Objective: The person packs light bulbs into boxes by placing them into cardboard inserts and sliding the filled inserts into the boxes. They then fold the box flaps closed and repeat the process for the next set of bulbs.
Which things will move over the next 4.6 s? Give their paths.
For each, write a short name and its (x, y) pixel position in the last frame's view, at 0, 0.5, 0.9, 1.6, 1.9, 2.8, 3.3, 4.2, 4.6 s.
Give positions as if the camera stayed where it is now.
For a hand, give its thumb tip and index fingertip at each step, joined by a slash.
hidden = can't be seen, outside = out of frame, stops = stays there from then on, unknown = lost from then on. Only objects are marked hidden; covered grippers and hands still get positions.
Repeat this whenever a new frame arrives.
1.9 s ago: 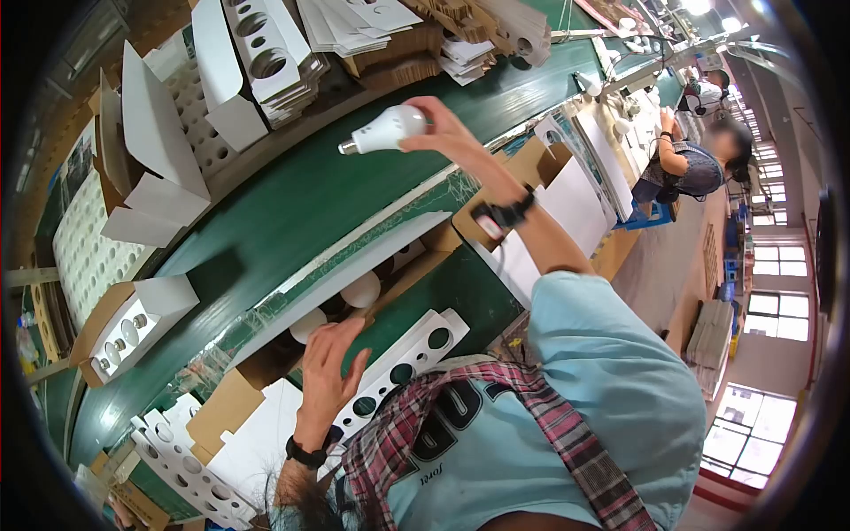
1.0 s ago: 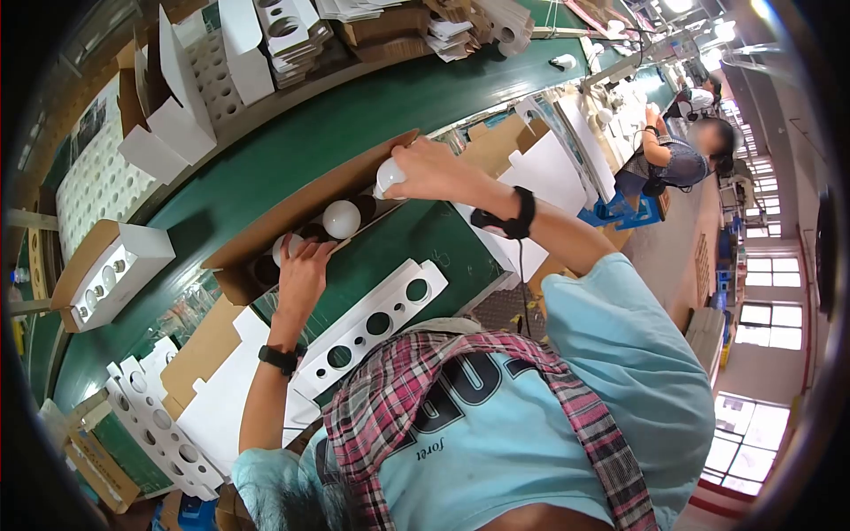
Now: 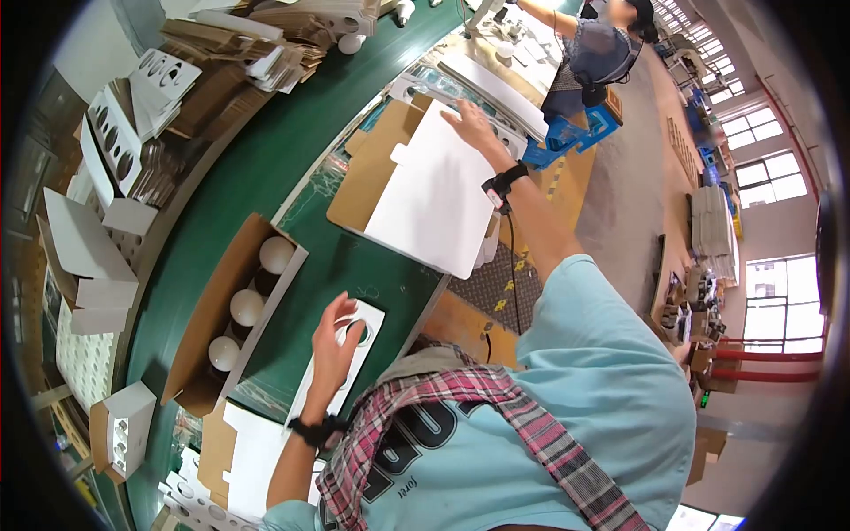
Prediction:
white cardboard box: (418, 186) (420, 198) (382, 289) (344, 387) (353, 380) (348, 379) (350, 374) (351, 377) (358, 366)
folded cardboard insert with holes: hidden hidden (442, 261) (354, 370) hidden hidden hidden hidden hidden
left hand: (361, 324)/(345, 295) (380, 252)/(338, 238) (321, 385)/(269, 376) (277, 438)/(270, 422) (286, 425)/(272, 411) (272, 395)/(271, 386) (280, 394)/(274, 384) (302, 417)/(292, 397) (323, 402)/(302, 365)
right hand: (440, 114)/(454, 99) (493, 164)/(504, 155) (522, 236)/(500, 249) (364, 306)/(350, 299) (370, 304)/(355, 295) (336, 302)/(331, 301) (347, 308)/(345, 304) (365, 315)/(358, 316) (402, 298)/(392, 292)

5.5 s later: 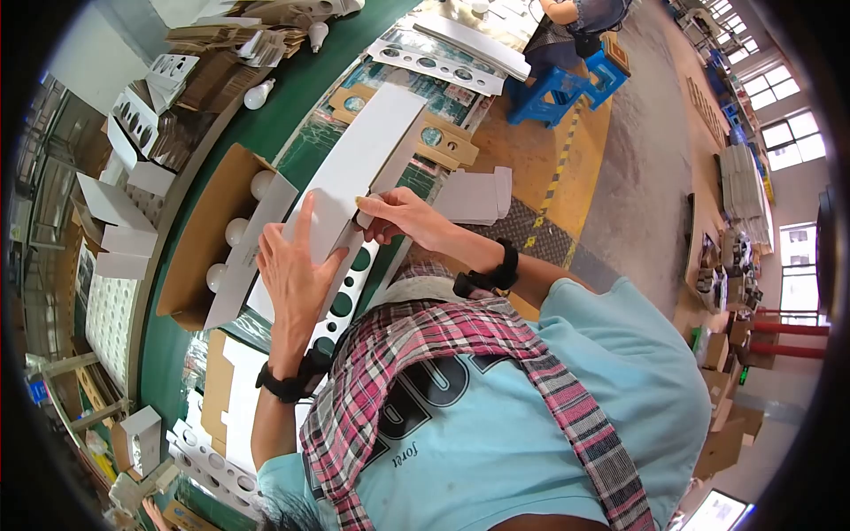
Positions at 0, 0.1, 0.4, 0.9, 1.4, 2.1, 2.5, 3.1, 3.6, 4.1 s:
white cardboard box: (343, 192) (343, 196) (343, 209) (354, 231) (372, 199) (391, 211) (366, 213) (365, 221) (360, 216) (357, 218)
folded cardboard insert with holes: hidden hidden hidden hidden hidden (385, 218) (352, 229) stops
left hand: (337, 254)/(307, 196) (341, 255)/(311, 198) (333, 263)/(303, 206) (342, 275)/(321, 216) (310, 174)/(320, 189) (290, 239)/(297, 223) (334, 254)/(329, 242) (332, 255)/(336, 244) (339, 246)/(342, 242) (323, 248)/(325, 238)
right hand: (359, 199)/(362, 225) (362, 202)/(367, 230) (366, 233)/(373, 209) (371, 233)/(362, 211) (469, 203)/(433, 158) (408, 167)/(402, 161) (383, 198)/(364, 202) (396, 208)/(383, 208) (391, 212)/(384, 212) (389, 204)/(374, 205)

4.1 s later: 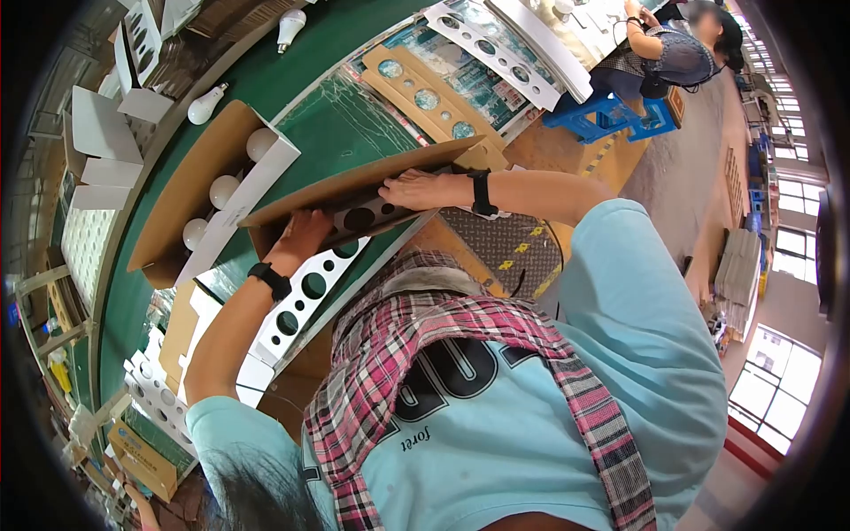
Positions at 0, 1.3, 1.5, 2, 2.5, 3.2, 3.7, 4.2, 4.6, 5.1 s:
white cardboard box: (365, 196) (368, 172) (423, 117) (452, 98) stops
white light bulb: (205, 105) (205, 105) (205, 105) (205, 105) (205, 105) (131, 147) (201, 221) (201, 224) (212, 218) (212, 218)
white light bulb: (290, 27) (290, 27) (290, 27) (290, 27) (290, 27) (290, 27) (290, 27) (290, 27) (191, 120) (217, 75)
left hand: (322, 225)/(326, 213) (328, 202)/(333, 184) (194, 209)/(201, 191) (152, 225)/(156, 212) (168, 273)/(166, 252) (204, 265)/(200, 236) (193, 276)/(199, 253) (195, 279)/(199, 254) (262, 337)/(263, 315) (295, 336)/(285, 317)
right hand: (405, 197)/(388, 192) (417, 197)/(409, 183) (479, 135)/(477, 123) (434, 44)/(440, 35) (197, 133)/(186, 147) (142, 134)/(135, 128) (211, 219)/(201, 205) (201, 241)/(201, 215) (207, 108)/(181, 116) (217, 94)/(198, 77)

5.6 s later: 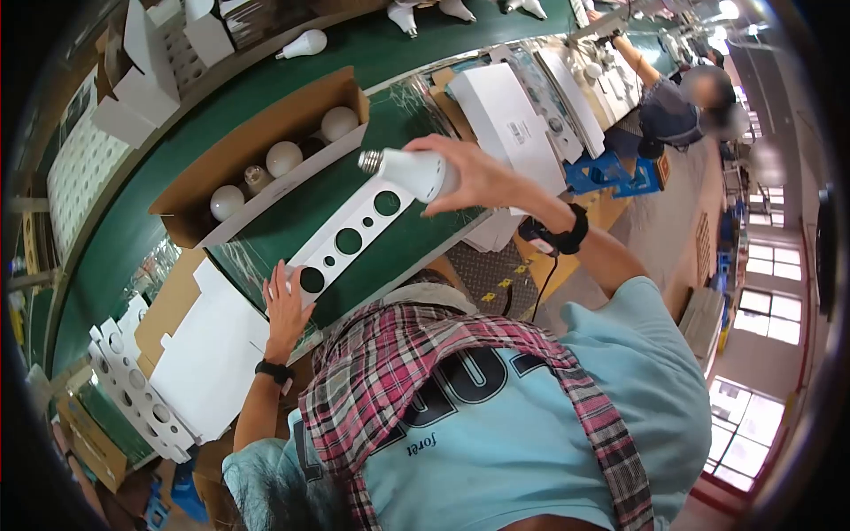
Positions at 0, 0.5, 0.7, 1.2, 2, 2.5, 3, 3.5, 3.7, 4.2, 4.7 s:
white light bulb: (412, 173) (424, 222) (365, 273) (293, 250) (179, 267) (218, 275) (336, 263) (345, 223) (337, 239) (302, 223) (203, 216)
white light bulb: (304, 44) (304, 44) (304, 44) (304, 44) (253, 81) (281, 28) (443, 164) (438, 185) (450, 182) (428, 174) (299, 126)
white cardboard strip with holes: (345, 242) (320, 198) (296, 167) (223, 111) (140, 122) (236, 83) (398, 178) (399, 189) (409, 184) (368, 173) (267, 146)
left hand: (312, 306)/(297, 267) (294, 321)/(312, 293) (268, 293)/(307, 272) (206, 254)/(214, 239) (123, 268)/(132, 276) (159, 267)/(159, 279) (346, 246)/(327, 239) (360, 237)/(347, 229) (365, 234)/(352, 227) (314, 229)/(301, 224) (194, 215)/(188, 214)
right hand: (430, 213)/(409, 152) (460, 281)/(424, 209) (412, 319)/(361, 260) (319, 305)/(270, 229) (251, 92)/(256, 72) (282, 32)/(272, 34) (444, 171)/(435, 145) (442, 190)/(441, 172) (461, 185)/(462, 169) (445, 176)/(444, 163) (300, 130)/(299, 118)

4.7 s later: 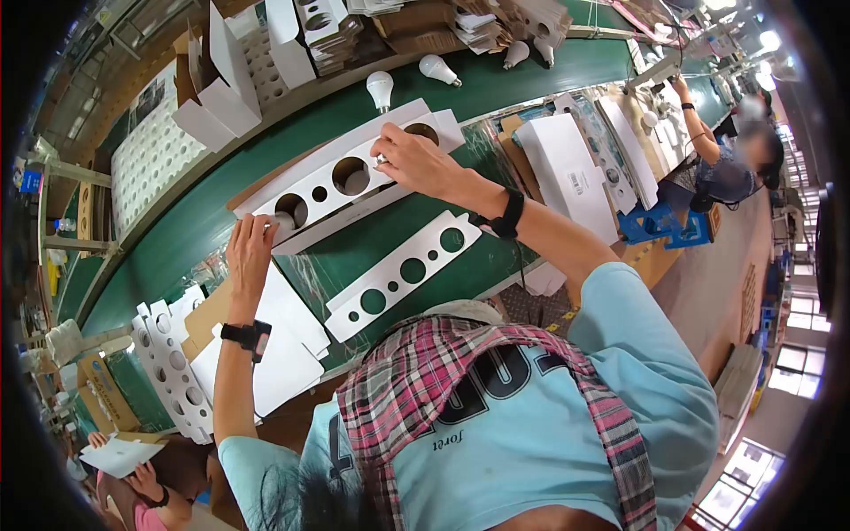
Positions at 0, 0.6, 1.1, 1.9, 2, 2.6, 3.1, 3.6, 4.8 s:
white cardboard box: (345, 186) (345, 186) (345, 186) (345, 186) (345, 186) (345, 186) (345, 186) (345, 186) (206, 185)
white light bulb: (278, 227) hidden hidden hidden hidden hidden hidden hidden (149, 234)
white light bulb: (380, 162) (384, 178) (388, 182) (385, 184) (385, 184) (385, 184) (385, 184) (385, 184) (251, 178)
white cardboard strip with holes: (348, 175) (350, 190) (353, 195) (355, 198) (355, 196) (354, 196) (351, 192) (352, 190) (216, 194)
left hand: (273, 226)/(267, 224) (280, 227)/(277, 221) (304, 225)/(304, 204) (327, 192)/(326, 179) (330, 188)/(328, 175) (328, 206)/(327, 179) (322, 222)/(330, 197) (327, 219)/(327, 196) (159, 262)/(159, 254)
right hand: (381, 166)/(380, 155) (384, 181)/(383, 173) (389, 190)/(384, 182) (387, 189)/(379, 179) (386, 189)/(375, 175) (387, 191)/(372, 173) (384, 190)/(370, 171) (384, 189)/(374, 174) (296, 163)/(296, 164)

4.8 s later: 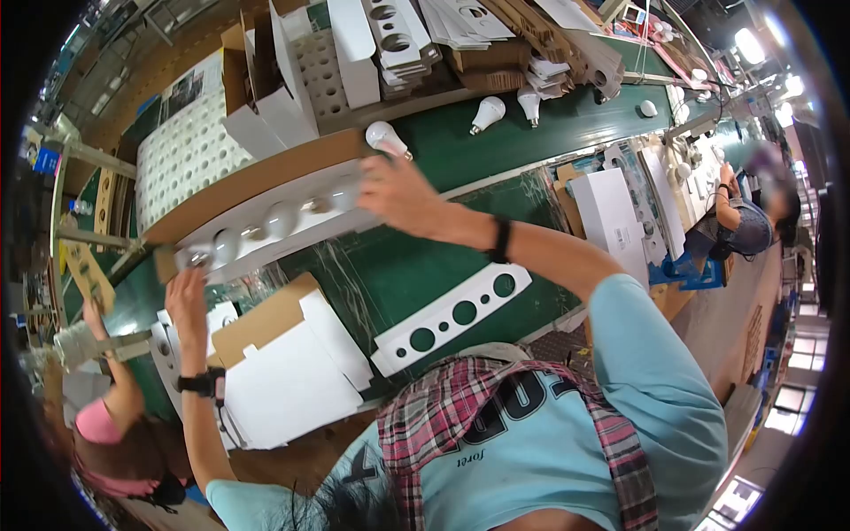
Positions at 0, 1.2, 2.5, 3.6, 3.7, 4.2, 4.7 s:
white cardboard box: (266, 210) (160, 251) stops
white light bulb: hidden (304, 182) (536, 269) (393, 246) (392, 245) (403, 239) (403, 239)
white light bulb: (385, 138) (385, 138) (385, 138) (385, 138) (385, 138) (280, 183) (413, 271)
white cardboard box: (246, 100) (242, 94) (460, 220) (428, 224) stops
left hand: (199, 284)/(199, 275) (209, 104)/(215, 97) (482, 260)/(489, 252) (369, 290)/(378, 272) (310, 264)/(314, 248) (295, 188)/(283, 198) (369, 283)/(375, 257)
right hand: (375, 202)/(374, 202) (298, 185)/(312, 189) (533, 305)/(526, 289) (390, 260)/(408, 250) (391, 265)/(408, 255) (441, 247)/(444, 222) (429, 275)/(399, 227)

